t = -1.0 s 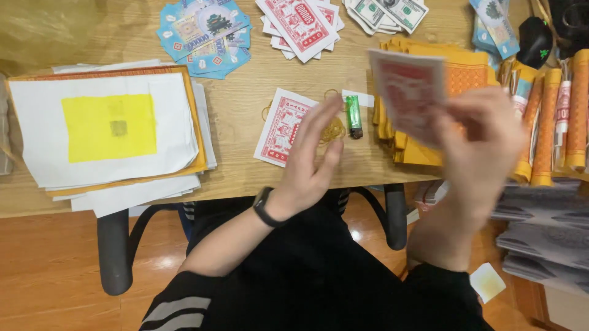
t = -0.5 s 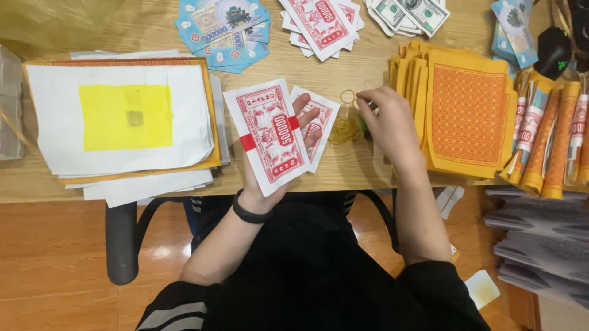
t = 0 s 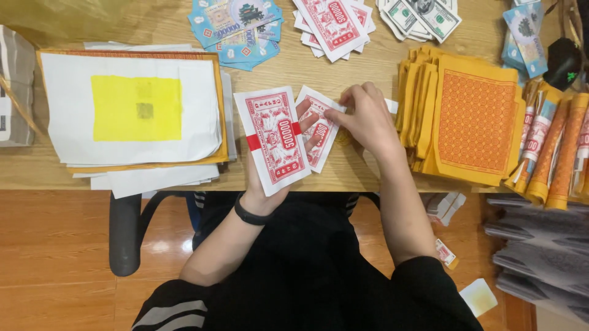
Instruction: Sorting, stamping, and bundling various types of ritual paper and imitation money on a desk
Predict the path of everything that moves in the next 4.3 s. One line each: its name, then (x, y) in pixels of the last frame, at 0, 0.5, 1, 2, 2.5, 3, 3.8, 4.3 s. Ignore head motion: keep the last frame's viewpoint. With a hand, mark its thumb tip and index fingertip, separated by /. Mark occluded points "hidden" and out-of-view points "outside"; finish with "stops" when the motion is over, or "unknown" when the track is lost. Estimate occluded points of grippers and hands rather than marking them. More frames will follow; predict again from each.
stack of red and white 500000 notes with a red band: (274, 140) (278, 138) (286, 143) (320, 126) (313, 133) (314, 145) (313, 158) (307, 149)
green lighter: (378, 120) (378, 120) (401, 101) (315, 132) (304, 153) (333, 164) (321, 163) (314, 171)
left hand: (242, 122)/(288, 96) (249, 120)/(292, 98) (274, 123)/(307, 99) (295, 97)/(340, 81) (284, 96)/(327, 87) (292, 106)/(346, 103) (315, 129)/(340, 117) (283, 124)/(322, 115)
right hand: (329, 115)/(343, 104) (380, 117)/(385, 115) (396, 105)/(391, 98) (312, 146)/(315, 139) (321, 152)/(311, 142) (345, 167)/(327, 151) (325, 175)/(318, 158) (327, 169)/(318, 162)

